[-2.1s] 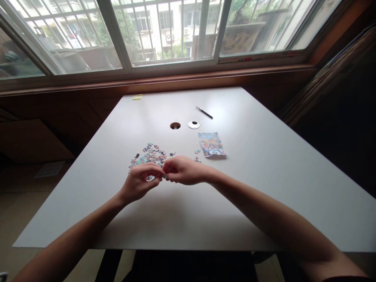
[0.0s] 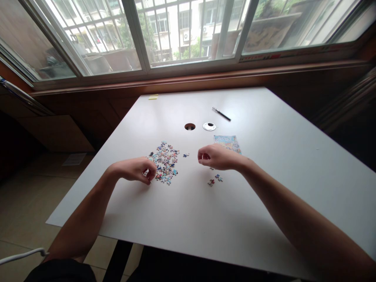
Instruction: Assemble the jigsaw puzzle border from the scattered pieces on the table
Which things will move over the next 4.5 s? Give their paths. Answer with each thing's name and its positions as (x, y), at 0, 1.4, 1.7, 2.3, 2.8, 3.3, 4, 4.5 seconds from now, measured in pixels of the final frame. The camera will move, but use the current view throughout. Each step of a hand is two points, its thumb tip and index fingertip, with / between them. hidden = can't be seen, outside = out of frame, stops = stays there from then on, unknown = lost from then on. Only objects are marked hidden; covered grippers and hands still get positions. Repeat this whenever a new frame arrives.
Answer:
left hand: (152, 184)/(150, 183) (147, 177)/(150, 174) (149, 185)/(146, 181) (159, 179)/(160, 178) (157, 172)/(158, 173) (150, 175)/(151, 176) (153, 175)/(155, 176) (153, 175)/(155, 175)

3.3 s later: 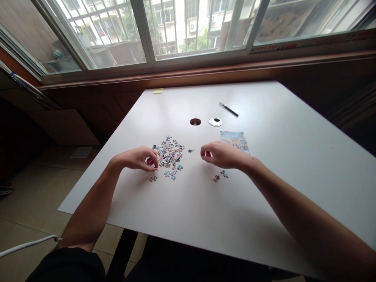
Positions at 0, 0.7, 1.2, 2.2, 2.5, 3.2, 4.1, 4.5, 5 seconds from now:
dark multicoloured puzzle piece: hidden hidden hidden hidden hidden (149, 165) (148, 165) (176, 163) (202, 154)
left hand: (155, 169)/(157, 169) (158, 169)/(160, 170) (158, 169)/(160, 169) (170, 166)/(169, 166) (167, 168)/(169, 169) (161, 153)/(161, 154) (149, 165)/(148, 165) (173, 162)/(173, 162) (173, 154)/(173, 153)
right hand: (207, 158)/(205, 160) (206, 159)/(205, 161) (205, 160)/(204, 162) (209, 160)/(206, 159) (210, 159)/(210, 159) (206, 155)/(202, 156) (221, 146)/(219, 147) (192, 157)/(193, 157) (205, 155)/(201, 153)

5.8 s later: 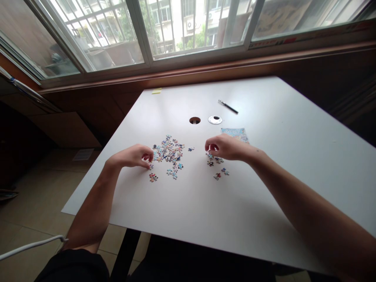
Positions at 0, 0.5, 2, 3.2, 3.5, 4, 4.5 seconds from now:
small patterned puzzle piece: hidden hidden hidden (168, 157) (182, 163) (211, 161) (212, 160)
left hand: (150, 167)/(150, 165) (159, 163)/(160, 165) (146, 163)/(146, 157) (168, 158)/(168, 157) (186, 166)/(183, 165) (153, 151)/(151, 151) (159, 165)/(160, 166)
right hand: (213, 152)/(209, 153) (204, 155)/(201, 155) (208, 158)/(204, 159) (192, 163)/(194, 163) (186, 165)/(186, 165) (215, 160)/(214, 159) (212, 155)/(208, 158)

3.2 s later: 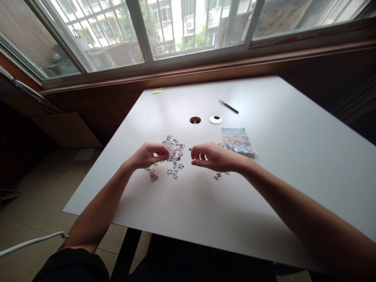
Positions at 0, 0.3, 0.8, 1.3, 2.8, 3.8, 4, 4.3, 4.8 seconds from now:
small patterned puzzle piece: (169, 157) (183, 163) (212, 161) (212, 160) (212, 160) hidden hidden hidden hidden
left hand: (169, 158)/(169, 157) (187, 166)/(184, 165) (154, 151)/(152, 151) (160, 165)/(161, 166) (154, 160)/(155, 158) (157, 156)/(162, 158) (155, 156)/(160, 158) (157, 154)/(162, 154) (177, 162)/(179, 161)
right hand: (193, 163)/(194, 163) (187, 165)/(187, 165) (216, 160)/(215, 159) (213, 155)/(209, 158) (213, 155)/(209, 158) (212, 158)/(209, 160) (212, 158)/(209, 159) (212, 157)/(209, 159) (189, 164)/(188, 163)

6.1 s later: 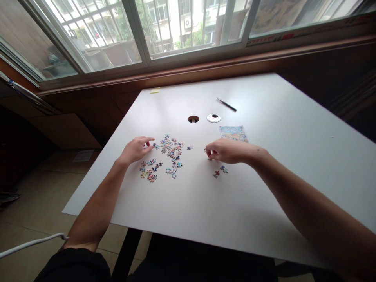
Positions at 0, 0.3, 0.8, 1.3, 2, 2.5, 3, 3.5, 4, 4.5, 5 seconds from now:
dark navy puzzle piece: (154, 144) (153, 145) (151, 147) (181, 163) (205, 161) (206, 161) (206, 162) (206, 162) hidden hidden hidden
pale patterned puzzle piece: hidden hidden hidden hidden (162, 153) (181, 160) (202, 155) hidden hidden hidden hidden
blue patterned puzzle piece: hidden hidden hidden hidden hidden hidden hidden (166, 157) (182, 160) (186, 157) (185, 157)
left hand: (153, 147)/(155, 142) (152, 147)/(153, 147) (150, 148)/(151, 148) (181, 166)/(182, 163) (162, 155)/(162, 155) (179, 161)/(179, 161) (169, 158)/(170, 159) (168, 158)/(168, 158) (179, 157)/(181, 157) (172, 154)/(173, 153) (176, 154)/(177, 153)
right hand: (214, 156)/(212, 159) (215, 158)/(212, 161) (213, 159)/(212, 163) (183, 168)/(185, 167) (209, 161)/(207, 161) (183, 163)/(183, 161) (205, 154)/(202, 155) (196, 153)/(195, 154) (184, 161)/(186, 159) (188, 159)/(189, 155) (187, 160)/(186, 156)

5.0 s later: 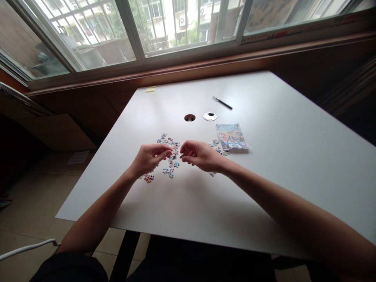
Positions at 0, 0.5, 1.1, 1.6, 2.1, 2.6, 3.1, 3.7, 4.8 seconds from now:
blue patterned puzzle piece: (182, 157) (199, 156) hidden hidden hidden hidden hidden hidden hidden
purple patterned puzzle piece: hidden (167, 157) (179, 166) (199, 164) stops
left hand: (172, 154)/(173, 153) (168, 159)/(170, 158) (177, 168)/(177, 169) (171, 158)/(174, 157) (161, 159)/(175, 159) (160, 158)/(166, 156) (159, 163)/(175, 165) (169, 168)/(168, 166) (158, 156)/(168, 155)
right hand: (183, 159)/(182, 156) (209, 161)/(206, 165) (181, 170)/(184, 173) (202, 164)/(209, 165) (201, 162)/(207, 165) (201, 162)/(207, 165) (201, 163)/(209, 166) stops

